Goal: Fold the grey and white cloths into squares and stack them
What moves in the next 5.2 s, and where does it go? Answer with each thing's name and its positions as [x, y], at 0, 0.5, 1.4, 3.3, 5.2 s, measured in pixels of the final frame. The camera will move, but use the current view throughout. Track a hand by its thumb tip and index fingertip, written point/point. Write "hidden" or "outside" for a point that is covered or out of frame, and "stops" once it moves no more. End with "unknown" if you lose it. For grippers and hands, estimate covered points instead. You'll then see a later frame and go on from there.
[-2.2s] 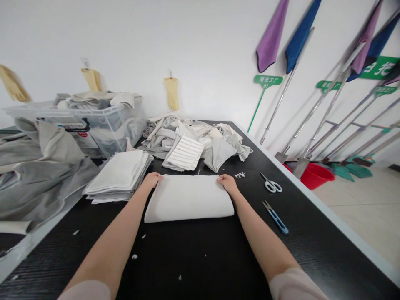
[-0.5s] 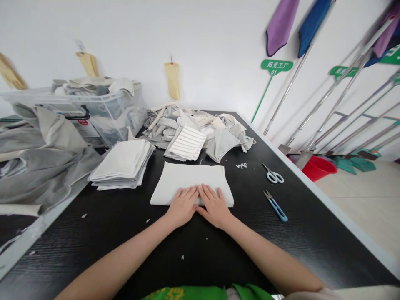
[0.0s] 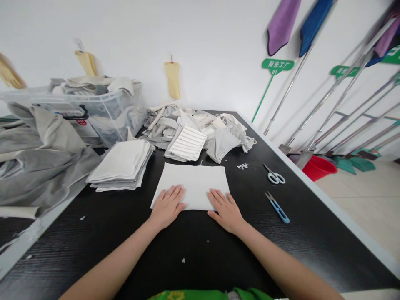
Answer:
white cloth: [193, 186] [193, 187] [195, 154] [244, 174] [203, 190]
left hand: [183, 204]/[185, 190] [149, 194]/[149, 188] [215, 289]/[226, 258] [195, 176]/[193, 170] [111, 173]/[85, 147]
right hand: [210, 211]/[208, 193] [238, 200]/[234, 191] [215, 167]/[215, 171] [284, 153]/[276, 154] [232, 182]/[218, 184]

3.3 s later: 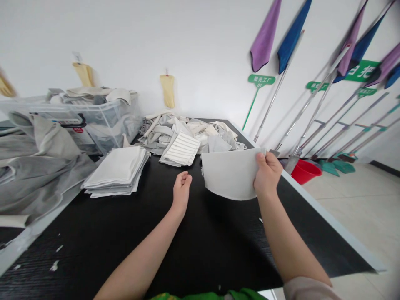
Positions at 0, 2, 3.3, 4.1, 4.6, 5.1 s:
white cloth: [231, 173] [196, 188] [209, 220] [207, 217] [197, 199] [189, 198]
left hand: [189, 178]/[187, 173] [114, 174]/[91, 151] [187, 198]/[188, 193] unknown
right hand: [261, 154]/[256, 155] [220, 179]/[208, 181] [218, 185]/[213, 184] [214, 184]/[208, 182] [213, 182]/[213, 174] [222, 204]/[219, 200]

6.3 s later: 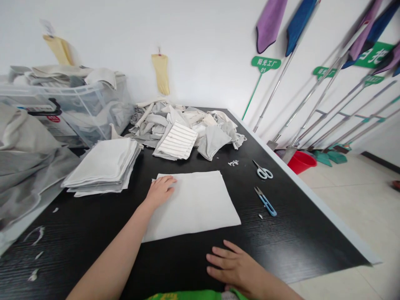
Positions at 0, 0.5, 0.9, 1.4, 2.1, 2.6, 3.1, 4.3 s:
left hand: [172, 188]/[177, 181] [173, 187]/[177, 181] [172, 188]/[177, 182] [171, 187]/[174, 178] [170, 185]/[169, 183] [164, 186]/[164, 185] [163, 181]/[164, 181] [159, 178]/[159, 179]
right hand: [228, 289]/[209, 269] outside/[225, 277] [249, 271]/[237, 243] [239, 197]/[235, 186] [225, 168]/[220, 164] [192, 185]/[184, 174] [202, 179]/[203, 178] [216, 172]/[216, 172]

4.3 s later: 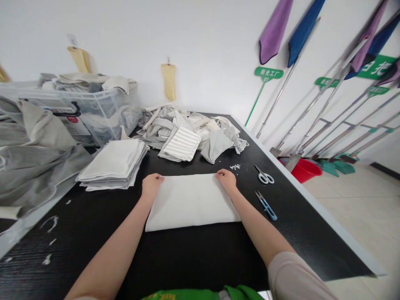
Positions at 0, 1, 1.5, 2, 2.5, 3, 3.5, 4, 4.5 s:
left hand: [163, 178]/[163, 179] [156, 180]/[156, 180] [157, 179]/[156, 181] [156, 183]/[152, 183] [153, 175]/[153, 178] [153, 176]/[152, 180] [154, 179]/[150, 179] [154, 173]/[155, 171] [191, 207]/[190, 192]
right hand: [217, 175]/[217, 174] [221, 180]/[220, 176] [217, 177]/[216, 175] [216, 173]/[214, 173] [215, 171]/[214, 173] [215, 171]/[214, 171] [214, 173]/[216, 173] [214, 174]/[213, 169] [194, 213]/[192, 196]

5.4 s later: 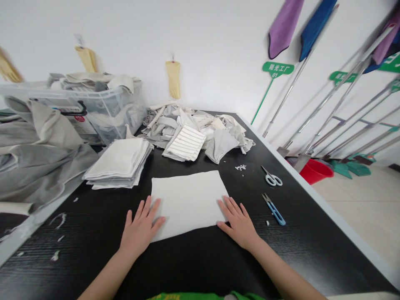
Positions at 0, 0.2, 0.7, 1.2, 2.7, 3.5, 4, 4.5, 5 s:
white cloth: [189, 203] [188, 204] [175, 202] [186, 207] [195, 219] [192, 215] [191, 222] [191, 209] [191, 207]
left hand: [163, 218]/[159, 200] [161, 228]/[161, 206] [172, 244]/[177, 243] [190, 233]/[194, 237] [178, 206]/[177, 199] [171, 210]/[169, 186] [166, 206]/[164, 202] [169, 198]/[162, 183] [183, 215]/[186, 201]
right hand: [220, 222]/[220, 201] [221, 222]/[219, 202] [214, 207]/[209, 194] [212, 229]/[202, 231] [219, 201]/[219, 198] [222, 205]/[226, 183] [226, 203]/[224, 199] [220, 200]/[220, 185] [198, 237]/[191, 214]

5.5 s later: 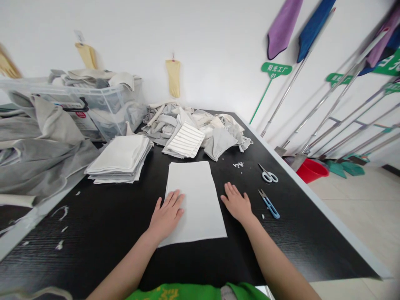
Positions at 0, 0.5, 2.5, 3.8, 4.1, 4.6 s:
left hand: [181, 210]/[184, 196] [181, 210]/[184, 196] [170, 206]/[170, 206] [168, 206]/[164, 214] stops
right hand: [221, 198]/[222, 186] [215, 199]/[215, 186] [213, 214]/[210, 209] [247, 227]/[257, 214] [244, 221]/[252, 206] [229, 173]/[235, 167]

